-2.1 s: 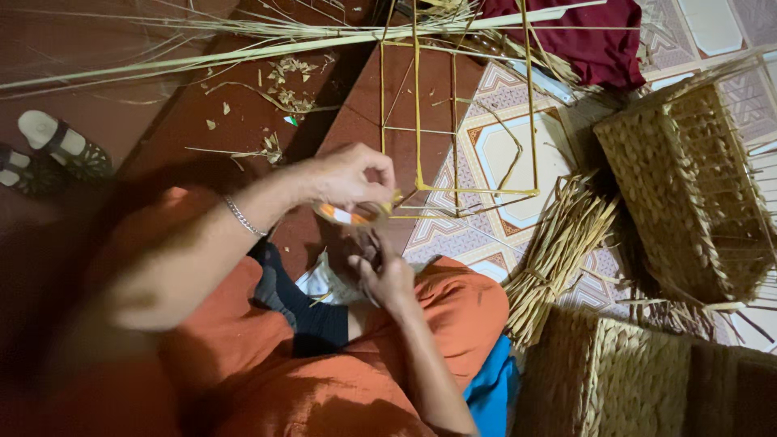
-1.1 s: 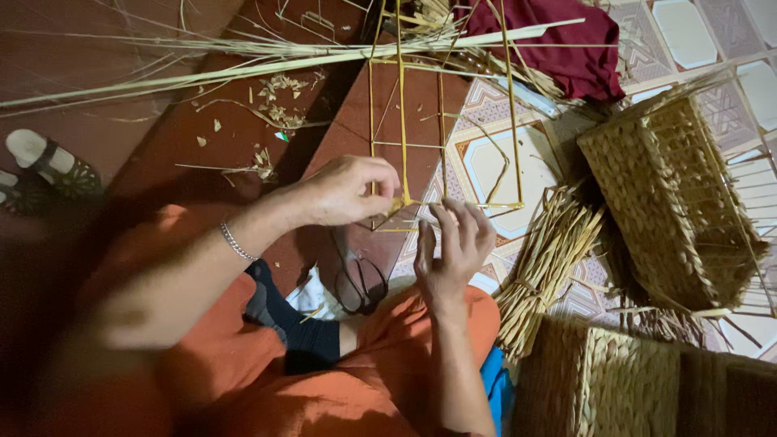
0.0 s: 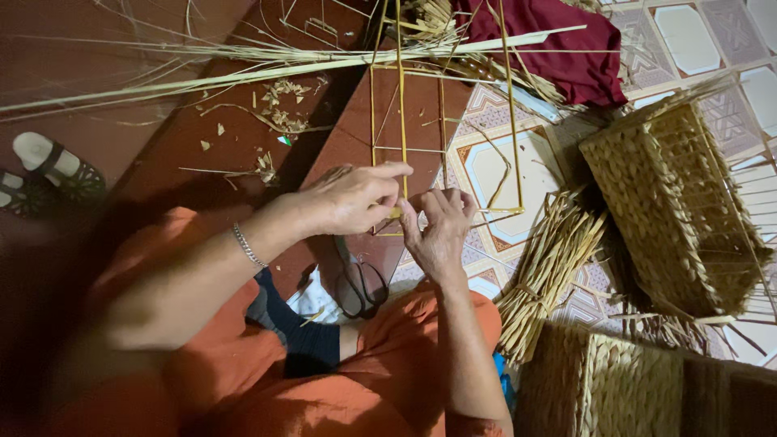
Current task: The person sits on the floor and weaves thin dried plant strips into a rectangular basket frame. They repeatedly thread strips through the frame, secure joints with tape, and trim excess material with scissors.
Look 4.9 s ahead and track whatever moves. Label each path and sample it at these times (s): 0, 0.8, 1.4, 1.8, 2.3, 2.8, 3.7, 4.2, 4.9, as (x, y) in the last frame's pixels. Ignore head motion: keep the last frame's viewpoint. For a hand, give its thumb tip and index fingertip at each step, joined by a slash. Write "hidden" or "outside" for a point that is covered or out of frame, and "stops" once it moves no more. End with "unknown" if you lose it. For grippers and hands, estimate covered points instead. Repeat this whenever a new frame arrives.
yellow wire basket frame: (443, 121) (441, 120) (445, 123) (437, 126) (434, 132) (495, 177) (513, 120) (529, 126) (529, 126)
roll of yellow tape: hidden hidden hidden hidden (382, 211) (365, 177) (358, 179) (401, 223) (429, 203)
left hand: (393, 212)/(376, 210) (375, 204)/(375, 204) (379, 210)/(368, 214) (367, 246)/(352, 246) (394, 211)/(387, 209) (346, 99)/(353, 91) (381, 143)/(380, 143) (432, 222)/(428, 217) (405, 243)/(415, 210)
right hand: (401, 202)/(414, 206) (409, 209)/(421, 206) (500, 216)/(521, 201) (454, 235)/(462, 225) (457, 241)/(457, 244) (572, 262)/(578, 263) (649, 134)/(648, 141) (476, 242)/(483, 222) (503, 198)/(508, 198)

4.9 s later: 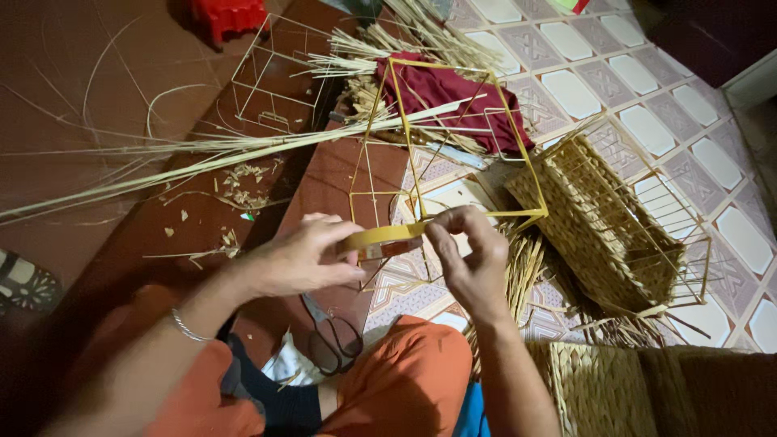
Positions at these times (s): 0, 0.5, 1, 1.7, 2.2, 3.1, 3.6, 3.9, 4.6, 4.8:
roll of yellow tape: (376, 242) (358, 178) (365, 129) (372, 132) hidden hidden hidden (363, 148) (371, 155) (374, 157)
left hand: (361, 278)/(367, 249) (353, 166)/(363, 169) (395, 123)/(364, 120) (399, 122)/(395, 113) (405, 135)/(401, 132) (409, 129)/(406, 131) (411, 132)/(402, 135) (417, 127)/(404, 128) (415, 129)/(406, 131) (393, 129)/(387, 145)
right hand: (432, 227)/(436, 226) (471, 156)/(473, 155) (492, 129)/(497, 126) (485, 132)/(500, 123) (485, 130)/(480, 128) (442, 133)/(442, 125) (475, 129)/(477, 126) (485, 116)/(490, 126) (391, 302)/(393, 297) (327, 343)/(332, 326)

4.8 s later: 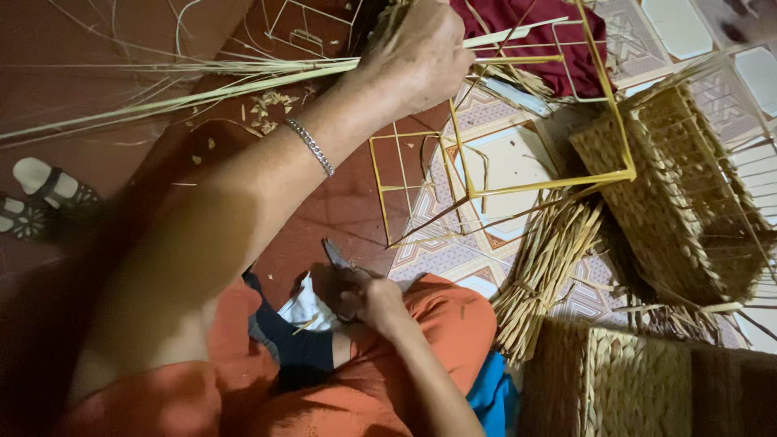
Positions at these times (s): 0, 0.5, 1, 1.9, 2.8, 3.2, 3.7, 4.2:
roll of yellow tape: (414, 94) (420, 102) (420, 115) (424, 110) (406, 134) (392, 152) (409, 140) (394, 249)
black scissors: (348, 279) (346, 277) (385, 285) (484, 155) (473, 150) (509, 220) (477, 329) (329, 281)
left hand: (442, 57)/(432, 78) (437, 71)/(434, 37) (457, 83)/(450, 87) (448, 86)/(450, 80) (448, 113)/(444, 111) (435, 130)/(433, 128) (441, 96)/(441, 96) (424, 261)/(416, 251)
right hand: (346, 293)/(353, 277) (347, 286)/(358, 269) (392, 295)/(381, 291) (463, 170)/(496, 118) (458, 176)/(487, 130) (516, 220)/(506, 211) (467, 320)/(477, 302) (326, 285)/(346, 255)

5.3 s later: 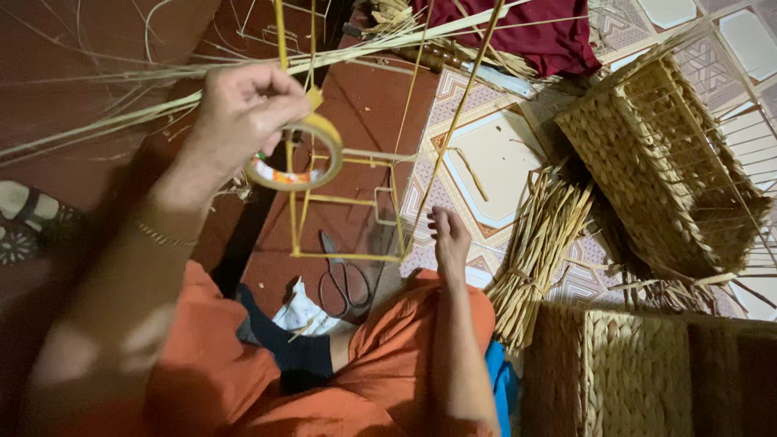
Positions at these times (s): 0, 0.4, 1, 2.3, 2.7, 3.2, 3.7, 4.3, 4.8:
yellow wire basket frame: (376, 115) (368, 114) (365, 115) (403, 144) (437, 146) (412, 164) (399, 165) stops
roll of yellow tape: (295, 152) (288, 143) (292, 135) (339, 151) (328, 135) (332, 174) (342, 196) (323, 207) (294, 193)
left hand: (304, 103)/(304, 105) (289, 90)/(289, 93) (290, 83)/(288, 84) (335, 91)/(335, 94) (332, 84)/(328, 84) (359, 145)/(363, 143) (375, 178)/(373, 177) (321, 238)/(328, 216) (333, 175)/(321, 147)
right hand: (442, 214)/(434, 212) (405, 180)/(400, 154) (403, 184)/(396, 164) (457, 255)/(455, 235) (494, 229)/(509, 203) (507, 211)/(503, 183) (393, 187)/(397, 179) (401, 176)/(403, 178) (464, 128)/(468, 128)

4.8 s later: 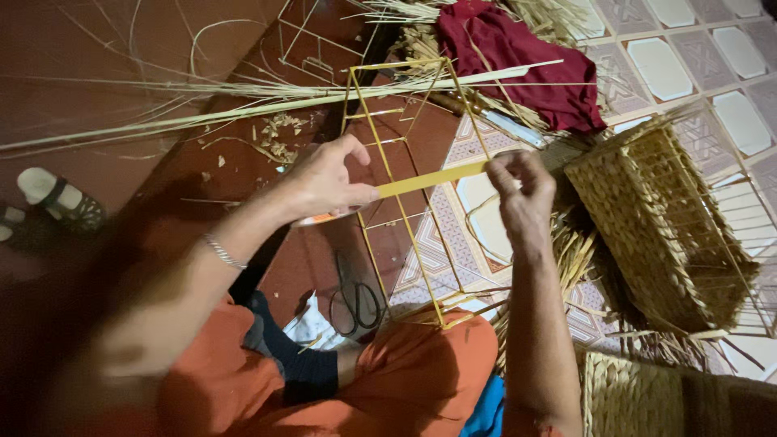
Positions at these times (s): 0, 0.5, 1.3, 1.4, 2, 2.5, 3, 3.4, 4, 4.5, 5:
yellow wire basket frame: (425, 194) (425, 194) (425, 191) (425, 192) (425, 190) (426, 190) (429, 188) (431, 189) (428, 190) (430, 187) (390, 182)
roll of yellow tape: (330, 209) (353, 205) (351, 197) hidden hidden hidden hidden (366, 208) (353, 224) (365, 213) (410, 172)
left hand: (369, 197)/(360, 171) (390, 185)/(368, 190) (395, 188)/(369, 184) (394, 191)/(366, 188) (382, 186)/(389, 195) (395, 186)/(393, 189) (394, 189)/(392, 191) (381, 221)/(383, 165) (380, 203)/(372, 205) (382, 207)/(360, 217) (394, 152)/(402, 172)
right hand: (489, 168)/(493, 169) (488, 157)/(492, 154) (486, 158)/(487, 161) (484, 157)/(486, 161) (482, 161)/(472, 156) (480, 169)/(467, 163) (428, 183)/(422, 170) (405, 191)/(406, 179) (395, 188)/(400, 185) (403, 174)/(407, 173) (474, 166)/(471, 169)

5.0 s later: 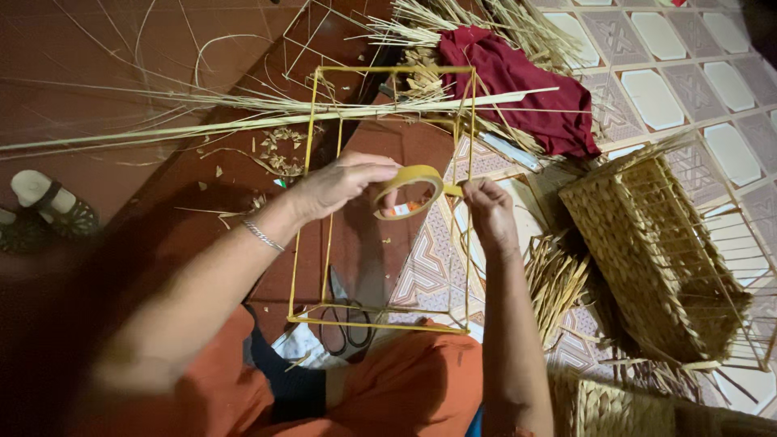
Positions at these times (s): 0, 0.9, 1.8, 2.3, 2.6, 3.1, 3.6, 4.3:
yellow wire basket frame: (386, 200) (375, 215) (374, 215) (374, 219) (379, 220) stops
roll of yellow tape: (407, 193) (410, 202) (407, 193) (331, 173) (293, 177) (288, 182) hidden hidden
left hand: (392, 172)/(398, 192) (414, 189)/(412, 196) (417, 193)/(409, 195) (346, 153)/(331, 167) (323, 180)/(298, 176) (326, 183)/(296, 169) (330, 192)/(318, 195) (334, 189)/(332, 185)
right hand: (470, 187)/(467, 190) (449, 221)/(449, 223) (449, 217)/(443, 222) (453, 218)/(448, 222) (458, 218)/(453, 220) (458, 217)/(453, 219) (443, 215)/(443, 209) (444, 221)/(443, 216)

